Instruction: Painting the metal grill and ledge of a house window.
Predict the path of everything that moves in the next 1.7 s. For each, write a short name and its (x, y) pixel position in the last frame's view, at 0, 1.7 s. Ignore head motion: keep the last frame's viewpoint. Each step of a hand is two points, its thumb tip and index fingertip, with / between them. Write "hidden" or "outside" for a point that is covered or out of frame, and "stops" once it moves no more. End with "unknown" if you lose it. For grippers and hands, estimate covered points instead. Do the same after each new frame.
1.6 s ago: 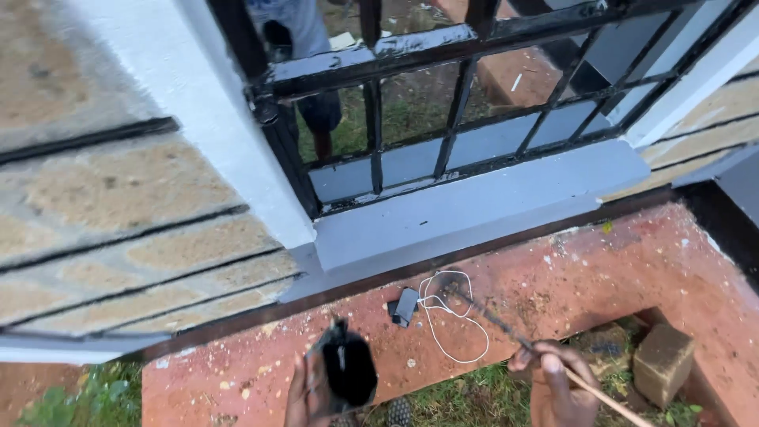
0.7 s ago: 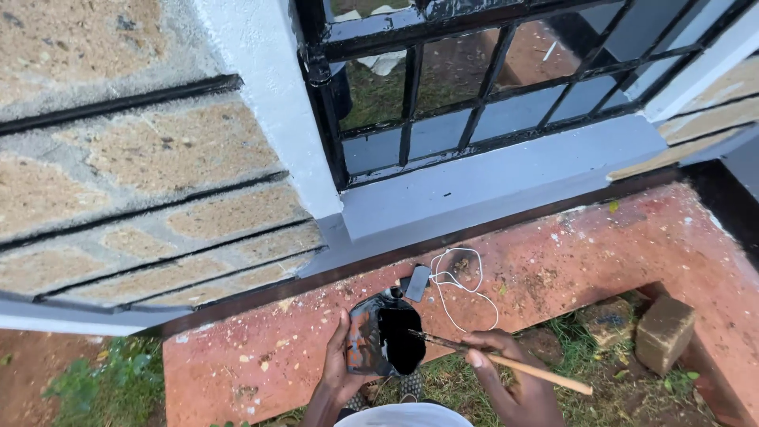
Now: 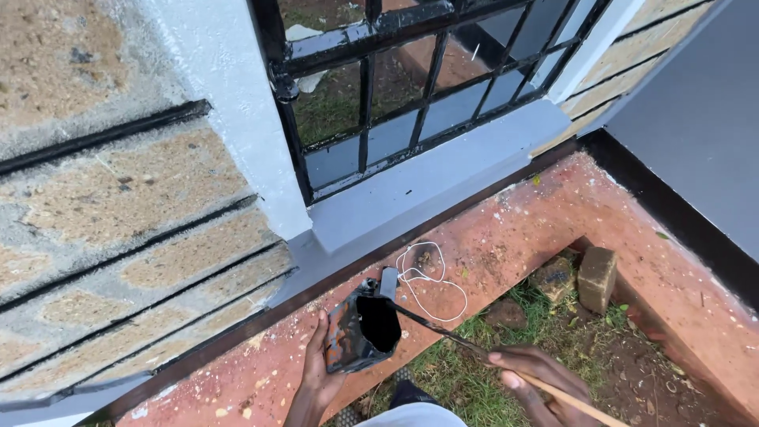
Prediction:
long thin wooden paintbrush: (498, 362) (367, 228)
right hand: (505, 375)/(491, 361) (372, 227)/(364, 220)

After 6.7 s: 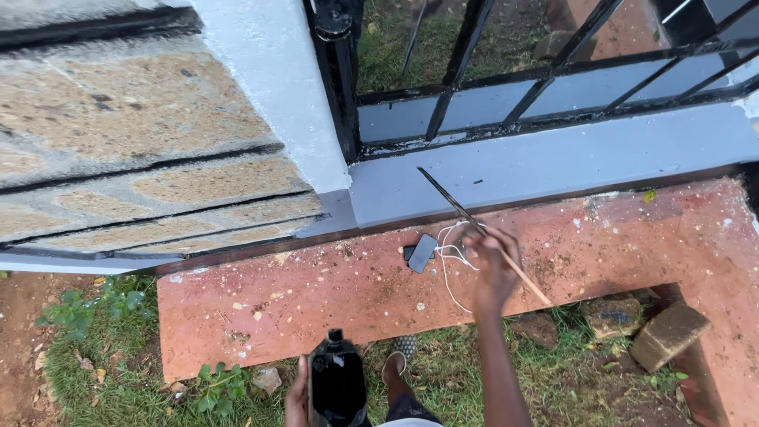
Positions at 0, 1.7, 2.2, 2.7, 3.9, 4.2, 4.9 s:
long thin wooden paintbrush: (480, 230) (495, 407) outside outside outside outside outside
cut-open plastic bottle of black paint: (337, 380) hidden hidden hidden (428, 335) (415, 332) (417, 323)
right hand: (487, 238)/(492, 226) (492, 410)/(477, 395) outside/(518, 408) outside outside outside outside

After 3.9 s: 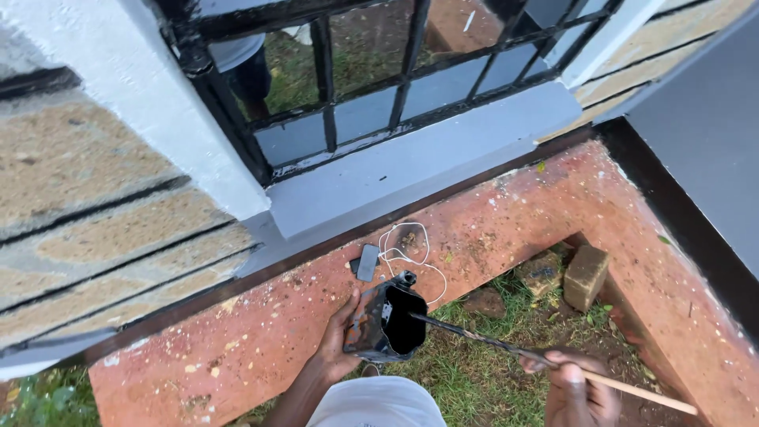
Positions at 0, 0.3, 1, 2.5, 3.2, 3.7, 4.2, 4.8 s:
long thin wooden paintbrush: (546, 359) (553, 349) (556, 338) (338, 199) (343, 200) (357, 197) (351, 200) (341, 202)
cut-open plastic bottle of black paint: (387, 321) (374, 323) (373, 315) (303, 423) stops
left hand: (356, 293)/(381, 298) (340, 296)/(368, 295) (340, 289)/(366, 289) (273, 404)/(319, 372) (273, 405)/(319, 374) stops
right hand: (574, 372)/(561, 362) (575, 357)/(563, 347) (579, 351)/(564, 334) (340, 199)/(335, 195) (345, 200)/(341, 194) (358, 197)/(354, 191) (355, 200)/(349, 195) (343, 201)/(339, 197)

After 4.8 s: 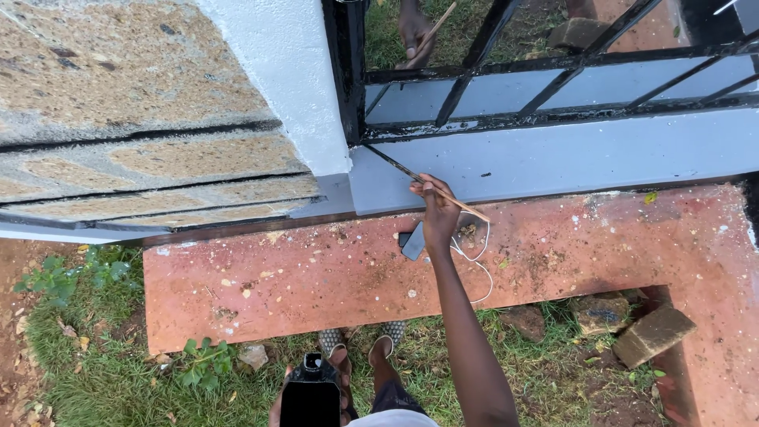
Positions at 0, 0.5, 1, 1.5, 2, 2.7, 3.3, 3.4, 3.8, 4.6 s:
long thin wooden paintbrush: (423, 183) (446, 188) (435, 188) (456, 187) (458, 185) (490, 207) (476, 384) (437, 376) (499, 368) (552, 346)
cut-open plastic bottle of black paint: (311, 397) (308, 396) (306, 397) (309, 395) (313, 394) (314, 384) (366, 352) (366, 353) (365, 340) (364, 326)
left hand: (290, 368)/(341, 355) (289, 365)/(340, 355) (282, 363)/(339, 359) (289, 366)/(340, 354) (293, 365)/(343, 354) (292, 355)/(331, 345) (329, 313)/(347, 332) (333, 315)/(358, 327) (332, 309)/(358, 316) (331, 298)/(351, 308)
right hand: (427, 183)/(423, 175) (446, 190)/(443, 179) (436, 190)/(434, 178) (453, 195)/(454, 179) (453, 192)/(456, 177) (494, 210)/(497, 198) (443, 378)/(437, 373) (418, 370)/(412, 364) (488, 376)/(481, 360) (557, 351)/(554, 340)

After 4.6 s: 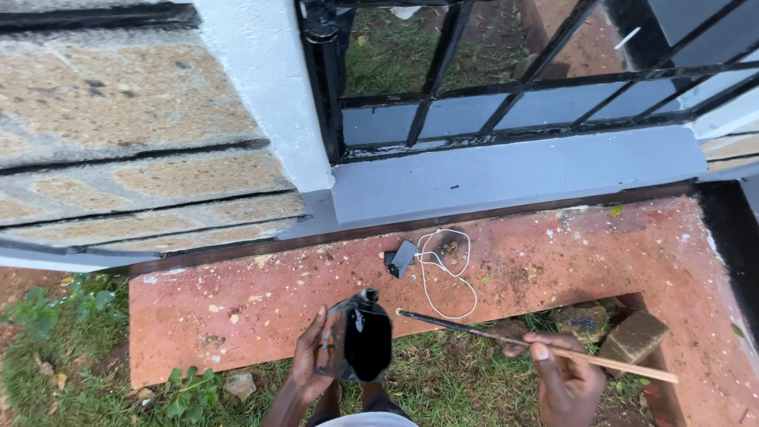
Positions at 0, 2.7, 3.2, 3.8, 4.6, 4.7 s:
long thin wooden paintbrush: (531, 345) (464, 195) (480, 211) (483, 213) (471, 210) (470, 209)
cut-open plastic bottle of black paint: (355, 338) hidden hidden (309, 390) stops
right hand: (536, 349)/(533, 339) (466, 198)/(462, 187) (483, 214)/(483, 202) (486, 217)/(488, 204) (472, 214)/(474, 201) (471, 214)/(473, 201)

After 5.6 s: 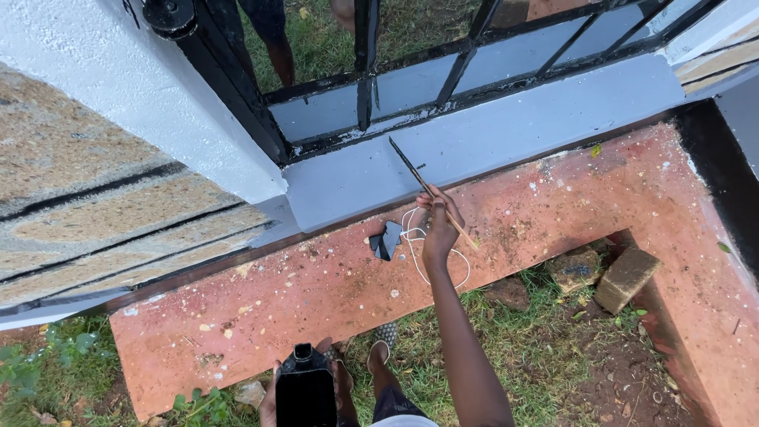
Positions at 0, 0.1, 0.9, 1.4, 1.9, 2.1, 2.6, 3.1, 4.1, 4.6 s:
long thin wooden paintbrush: (432, 192) (430, 189) (435, 177) (450, 176) (507, 295) (466, 353) (468, 338) (514, 332) (461, 311) (489, 300)
cut-open plastic bottle of black paint: (305, 391) (306, 390) (311, 391) (313, 387) (334, 341) (346, 341) (349, 339) (352, 329) (354, 330) (357, 324)
left hand: (278, 368)/(313, 347) (279, 367)/(317, 346) (285, 370)/(314, 347) (286, 362)/(324, 342) (296, 318)/(331, 306) (309, 317)/(343, 310) (311, 317)/(337, 321) (314, 311)/(342, 311) (315, 309)/(342, 313) (317, 305)/(341, 307)
right hand: (435, 199)/(431, 182) (435, 196)/(430, 180) (438, 181)/(434, 167) (452, 179)/(448, 164) (515, 294)/(509, 289) (447, 350)/(434, 347) (455, 343)/(444, 327) (519, 334)/(512, 322) (454, 319)/(443, 311) (513, 298)/(497, 291)

